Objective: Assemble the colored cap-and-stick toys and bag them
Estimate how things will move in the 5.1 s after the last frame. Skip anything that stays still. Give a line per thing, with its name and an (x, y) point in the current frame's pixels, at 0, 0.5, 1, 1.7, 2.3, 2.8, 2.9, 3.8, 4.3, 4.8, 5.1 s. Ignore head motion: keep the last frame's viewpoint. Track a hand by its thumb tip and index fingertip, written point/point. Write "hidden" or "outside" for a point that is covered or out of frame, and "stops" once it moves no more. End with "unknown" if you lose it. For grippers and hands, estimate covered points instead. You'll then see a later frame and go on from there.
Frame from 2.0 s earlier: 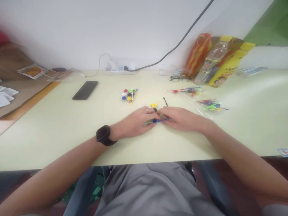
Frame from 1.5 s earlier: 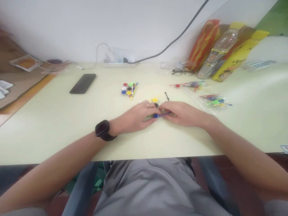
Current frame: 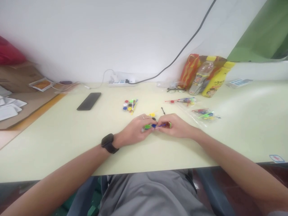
blue cap-and-stick toy: (154, 125) (154, 121) (169, 97) (165, 108) stops
green plastic stick: (171, 125) (171, 125) (171, 125) (171, 121) (169, 123) (159, 123) (157, 124) (151, 126) (152, 125) (155, 128) (155, 124)
green round cap: (147, 127) (147, 127) (147, 127) (146, 120) (148, 118) (148, 119) (149, 120) (152, 124) (151, 124) (155, 127) (153, 124)
left hand: (154, 129)/(160, 126) (153, 126)/(157, 119) (150, 125)/(151, 123) (153, 122)/(149, 120) (153, 120)/(154, 117) (154, 123)/(156, 118) (155, 126)/(156, 119) (154, 128)/(161, 123) (154, 127)/(161, 123) (157, 130)/(160, 128) (156, 126)/(158, 125)
right hand: (157, 129)/(159, 131) (159, 122)/(162, 127) (176, 96)/(174, 103) (175, 120)/(172, 121) (174, 121)/(173, 122) (161, 122)/(161, 123) (158, 123)/(159, 123) (156, 122)/(154, 121) (156, 123)/(154, 122) (157, 128)/(155, 128) (157, 127)/(155, 124)

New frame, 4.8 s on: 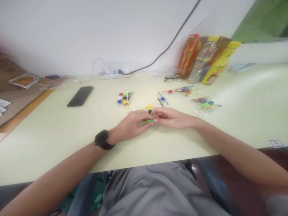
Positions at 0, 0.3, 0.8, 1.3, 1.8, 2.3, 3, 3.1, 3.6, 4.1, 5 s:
green plastic stick: (150, 122) (150, 118) (149, 113) (149, 114) (148, 116) (151, 120) (151, 118) (150, 118) (148, 119) (147, 120) (149, 123)
green round cap: (150, 121) (147, 117) (145, 112) (146, 113) (146, 114) (150, 118) (148, 118) (148, 118) (147, 119) (146, 119) (149, 123)
left hand: (154, 123)/(157, 121) (152, 120)/(154, 118) (149, 115)/(150, 111) (149, 117)/(151, 112) (150, 118)/(152, 114) (153, 122)/(155, 119) (153, 120)/(155, 118) (153, 120)/(155, 119) (151, 121)/(155, 120) (152, 122)/(155, 120) (152, 124)/(155, 124)
right hand: (154, 121)/(151, 121) (153, 120)/(151, 118) (153, 113)/(156, 116) (154, 115)/(154, 118) (155, 117)/(154, 120) (155, 123)/(159, 125) (155, 120)/(158, 124) (155, 120)/(158, 124) (154, 119)/(158, 123) (154, 120)/(157, 124) (156, 123)/(159, 126)

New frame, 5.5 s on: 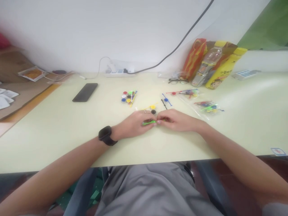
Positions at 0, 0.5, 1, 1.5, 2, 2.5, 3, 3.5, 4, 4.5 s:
right hand: (160, 123)/(161, 126) (160, 124)/(162, 126) (161, 124)/(163, 126) (161, 124)/(162, 126) (163, 125)/(162, 126) (164, 125)/(163, 126) (163, 125)/(164, 126) (164, 125)/(163, 126) (166, 124)/(165, 124) (160, 123)/(161, 126)

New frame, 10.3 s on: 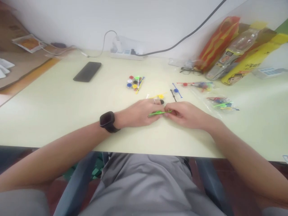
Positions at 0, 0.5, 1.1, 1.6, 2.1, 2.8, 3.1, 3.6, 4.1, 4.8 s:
right hand: (168, 115)/(172, 117) (168, 115)/(173, 118) (170, 117)/(172, 117) (170, 117)/(173, 117) (172, 118)/(172, 118) (174, 118)/(171, 118) (173, 118)/(171, 117) (173, 118)/(171, 118) (173, 114)/(170, 117) (168, 114)/(170, 117)

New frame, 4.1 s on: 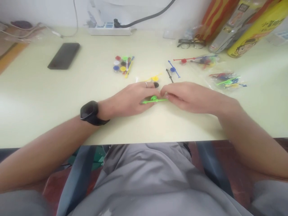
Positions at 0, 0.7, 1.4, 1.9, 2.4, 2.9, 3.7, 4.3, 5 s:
green plastic stick: (155, 101) (153, 95) (154, 89) (154, 89) (156, 89) (157, 88) (153, 87) (151, 90) (154, 80)
green round cap: (154, 98) (152, 95) (153, 90) hidden hidden hidden (151, 87) (153, 83) (155, 78)
left hand: (154, 103)/(163, 101) (154, 98)/(162, 97) (150, 91)/(155, 90) (145, 86)/(153, 87) (153, 92)/(153, 92) (152, 91)/(156, 90) (152, 91)/(158, 85) (152, 92)/(157, 90) (154, 82)/(151, 79)
right hand: (168, 99)/(165, 102) (161, 100)/(164, 102) (164, 87)/(164, 94) (162, 91)/(158, 95) (163, 87)/(162, 92) (164, 90)/(160, 94) (163, 87)/(159, 93) (161, 87)/(159, 93) (169, 72)/(167, 78)

